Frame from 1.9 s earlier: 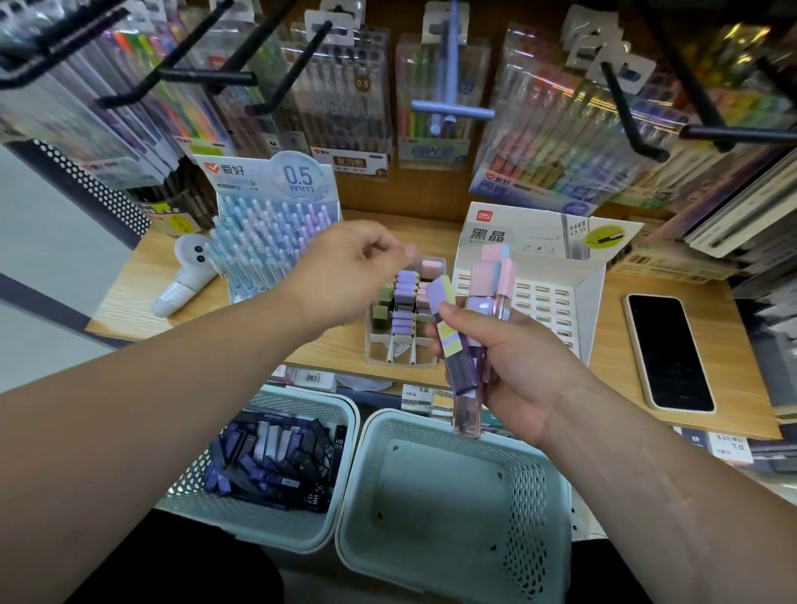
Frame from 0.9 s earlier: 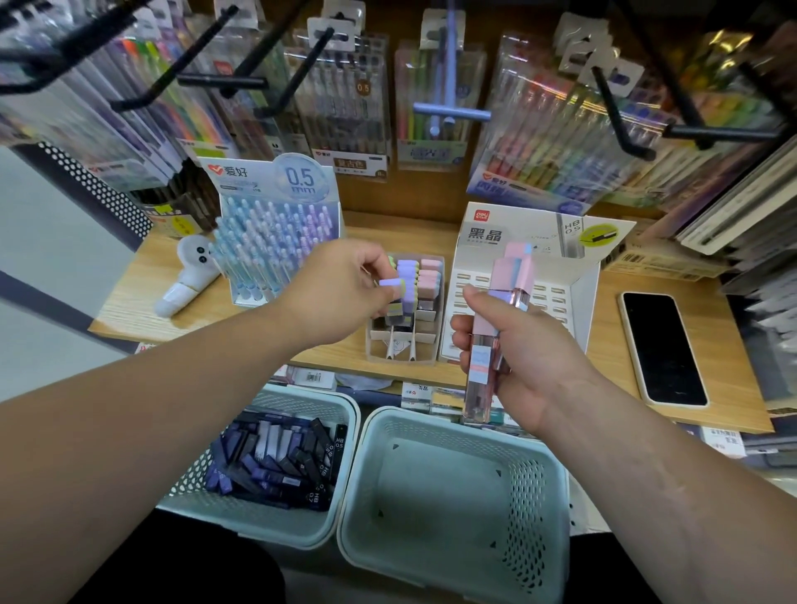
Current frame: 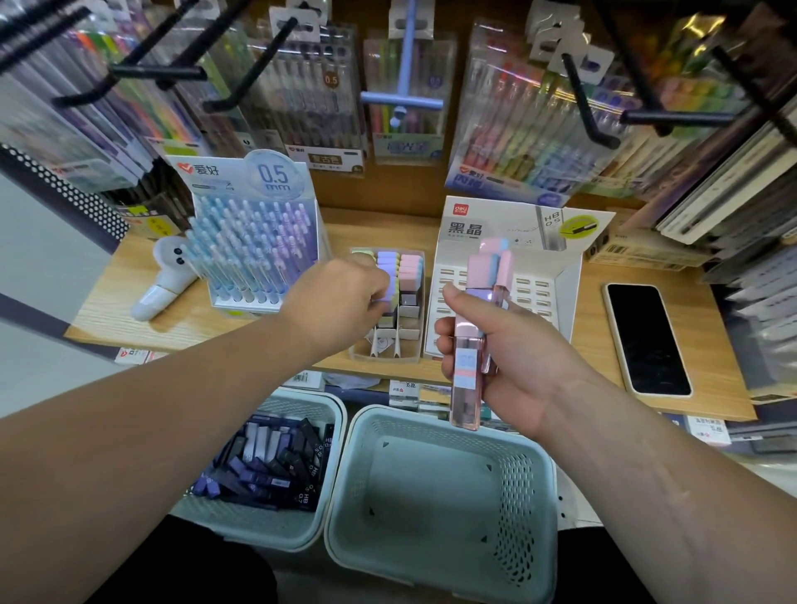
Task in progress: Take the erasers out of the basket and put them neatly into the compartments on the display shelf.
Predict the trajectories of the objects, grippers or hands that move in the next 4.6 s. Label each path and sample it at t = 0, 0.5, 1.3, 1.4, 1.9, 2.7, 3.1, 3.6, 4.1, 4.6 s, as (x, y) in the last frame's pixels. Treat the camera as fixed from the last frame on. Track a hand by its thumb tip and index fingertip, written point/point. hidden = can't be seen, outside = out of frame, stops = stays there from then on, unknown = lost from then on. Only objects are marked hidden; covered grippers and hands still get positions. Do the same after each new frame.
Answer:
pink-capped eraser: (467, 364) (446, 355) (436, 332) (429, 312) (407, 288) (411, 308) (410, 301) hidden hidden hidden
purple-capped eraser: hidden hidden (461, 344) (473, 359) (492, 354) (488, 364) (486, 359) (436, 345) (408, 330) (415, 342)
pink-capped eraser: (501, 286) (493, 280) (491, 284) (507, 282) (531, 280) (523, 284) (528, 277) (499, 281) (484, 292) (488, 293)
left hand: (386, 302)/(366, 304) (434, 310)/(426, 299) (417, 299)/(420, 287) (404, 278)/(407, 265) (405, 279)/(407, 274) (417, 297)/(415, 299) (405, 284)/(399, 278) (456, 341)/(433, 316) (428, 336)/(435, 312) (420, 297)/(448, 290)
right hand: (436, 290)/(445, 301) (433, 270)/(426, 288) (440, 273)/(433, 288) (460, 273)/(456, 291) (481, 270)/(473, 290) (468, 297)/(460, 304) (474, 298)/(457, 299) (440, 280)/(436, 287) (429, 285)/(430, 296) (428, 289)/(427, 288)

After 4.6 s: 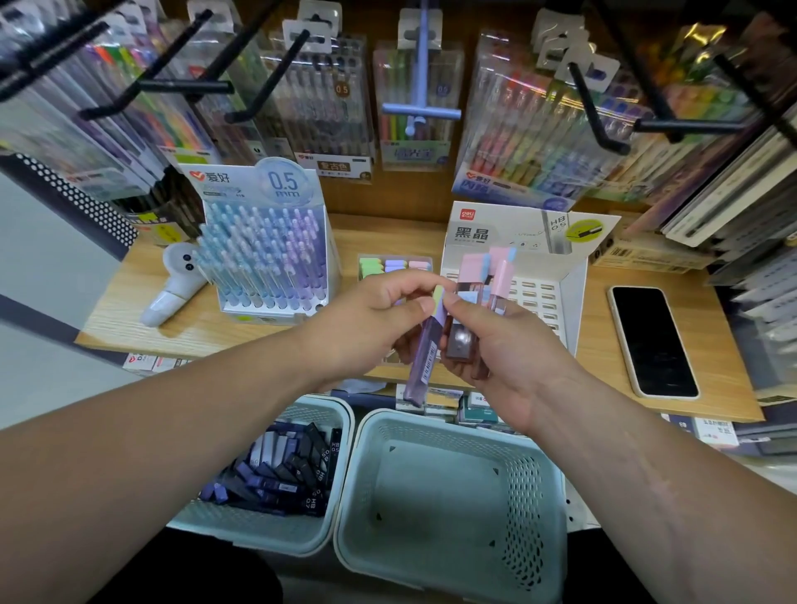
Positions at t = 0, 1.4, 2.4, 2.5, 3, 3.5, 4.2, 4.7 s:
purple-capped eraser: (426, 345) (390, 315) stops
pink-capped eraser: (464, 311) (476, 309) (434, 320) (440, 303) (418, 286) (420, 304) (416, 298) hidden
pink-capped eraser: hidden (499, 280) (454, 305) (477, 286) (521, 292) (515, 296) (469, 313) (437, 308)
pink-capped eraser: (497, 296) (504, 311) (474, 326) (494, 299) (538, 305) (539, 303) (503, 317) (510, 300)
left hand: (430, 301)/(457, 293) (395, 317)/(390, 308) (426, 273)/(431, 273) (418, 262)/(426, 256) (416, 275)/(422, 270) (422, 301)/(422, 301) (415, 281)/(419, 269) (412, 274)/(417, 262)
right hand: (438, 293)/(436, 291) (450, 296)/(445, 304) (419, 310)/(408, 326) (445, 288)/(429, 308) (494, 283)/(478, 298) (488, 294)/(469, 299) (448, 324)/(441, 325) (467, 277)/(466, 311)

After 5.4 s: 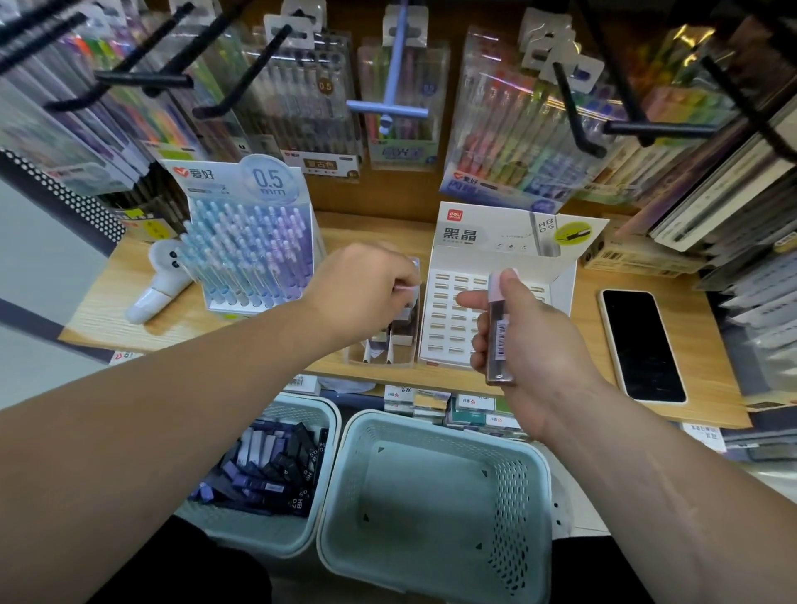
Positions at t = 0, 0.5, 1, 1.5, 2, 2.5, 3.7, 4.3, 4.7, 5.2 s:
purple-capped eraser: (376, 321) (376, 321) (376, 321) (376, 321) (376, 321) (376, 321) (376, 321) (340, 330) (335, 302) (347, 299)
pink-capped eraser: (499, 329) (493, 335) (421, 307) (389, 298) (392, 318) (382, 311) (346, 293) stops
clear compartment display box: (387, 334) (387, 334) (387, 334) (387, 334) (387, 334) (387, 334) (368, 301) (352, 290) stops
left hand: (408, 290)/(410, 292) (409, 304)/(398, 287) (367, 289)/(366, 256) (356, 336)/(358, 262) (360, 329)/(357, 255) (352, 359)/(357, 259) (356, 338)/(335, 247) (346, 348)/(329, 319) (337, 301)/(330, 302) (341, 299)/(329, 266)
right hand: (511, 270)/(456, 301) (496, 282)/(470, 292) (432, 290)/(435, 287) (420, 279)/(423, 281) (429, 306)/(435, 306) (424, 294)/(415, 293) (376, 311)/(393, 251) (358, 305)/(382, 233) (365, 297)/(378, 237) (341, 305)/(361, 234)

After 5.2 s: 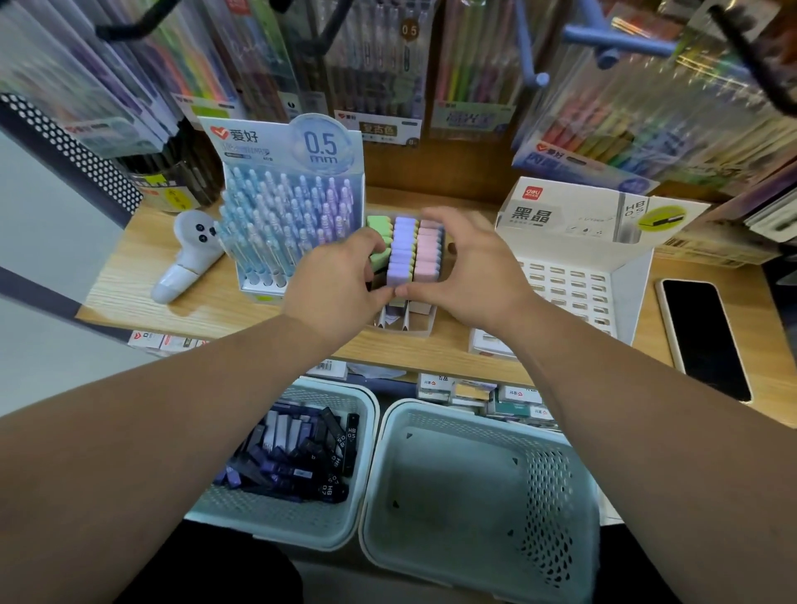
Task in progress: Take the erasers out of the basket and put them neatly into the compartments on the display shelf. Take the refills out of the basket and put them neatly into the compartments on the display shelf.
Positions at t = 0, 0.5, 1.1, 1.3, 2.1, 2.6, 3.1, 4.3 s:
pale green plastic basket: (286, 463) (286, 463) (286, 463) (286, 463) (273, 449) (281, 441) (282, 438) (293, 433)
left hand: (393, 283)/(381, 246) (372, 291)/(376, 219) (372, 299)/(368, 227) (336, 311)/(332, 273) (176, 433)/(172, 412) (169, 430)/(176, 422) (166, 433)/(176, 432) (166, 433)/(174, 446)
right hand: (397, 291)/(418, 211) (404, 276)/(421, 216) (402, 287)/(441, 208) (411, 281)/(444, 218) (277, 444)/(315, 415) (287, 494)/(324, 435) (276, 498)/(316, 468) (259, 445)/(284, 438)

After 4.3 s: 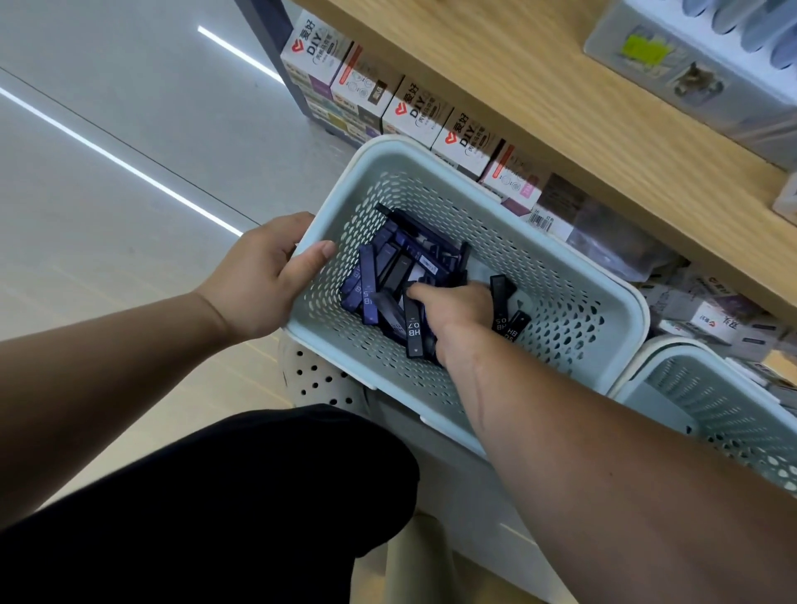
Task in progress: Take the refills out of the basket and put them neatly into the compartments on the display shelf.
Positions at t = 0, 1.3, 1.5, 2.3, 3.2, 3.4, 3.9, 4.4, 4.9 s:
pale green plastic basket: (463, 296) (468, 295) (468, 300) (451, 324) stops
bunch of dark refill cases: (426, 289) (425, 289) (426, 290) (468, 303) (514, 303) (556, 318) outside hidden outside
black refill case: (413, 326) (407, 326) (413, 326) (443, 355) (436, 307) (493, 319) hidden hidden outside
blue refill case: hidden hidden hidden (422, 352) (449, 331) (494, 355) hidden hidden hidden
left hand: (331, 240)/(325, 255) (330, 236)/(333, 245) (330, 237)/(333, 244) (469, 347)/(435, 307) (467, 319)/(473, 330) (528, 359)/(513, 378) unknown
right hand: (407, 288)/(433, 289) (390, 288)/(426, 280) (387, 288)/(416, 278) (423, 296)/(428, 280) (497, 283)/(484, 253) (556, 319)/(529, 266) unknown

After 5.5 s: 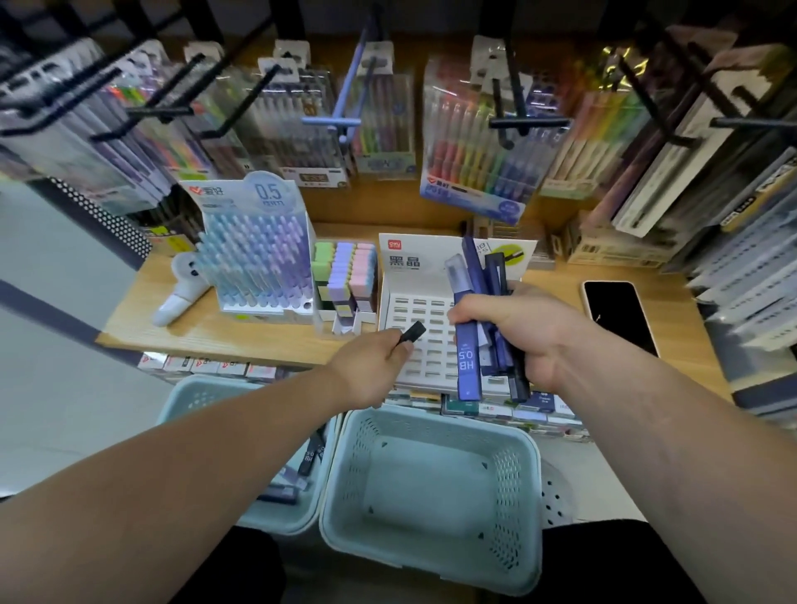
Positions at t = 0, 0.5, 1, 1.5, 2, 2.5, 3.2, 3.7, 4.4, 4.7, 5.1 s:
bunch of dark refill cases: (486, 318) (476, 316) (469, 315) (474, 314) (475, 323) (460, 309) (466, 303) (482, 307) (500, 310) stops
black refill case: (411, 334) (377, 300) (388, 301) (391, 301) (390, 303) hidden hidden (394, 307) stops
blue refill case: (467, 349) (458, 345) (451, 343) (456, 342) (458, 353) (440, 336) (411, 296) (392, 302) (410, 274) (413, 284) (414, 285)
left hand: (409, 340)/(404, 354) (363, 312)/(362, 310) (377, 277)/(377, 281) (392, 293)/(387, 286) (391, 291)/(389, 289) (416, 288)/(421, 303) (412, 296)/(430, 296) (388, 307)/(384, 305) (402, 265)/(404, 260) (404, 266)/(406, 279) (403, 271)/(408, 283)
right hand: (447, 320)/(450, 297) (436, 321)/(439, 298) (428, 320)/(432, 300) (434, 319)/(437, 297) (435, 328)/(441, 311) (425, 311)/(428, 294) (424, 289)/(431, 281) (434, 296)/(450, 286) (459, 301)/(468, 291) stops

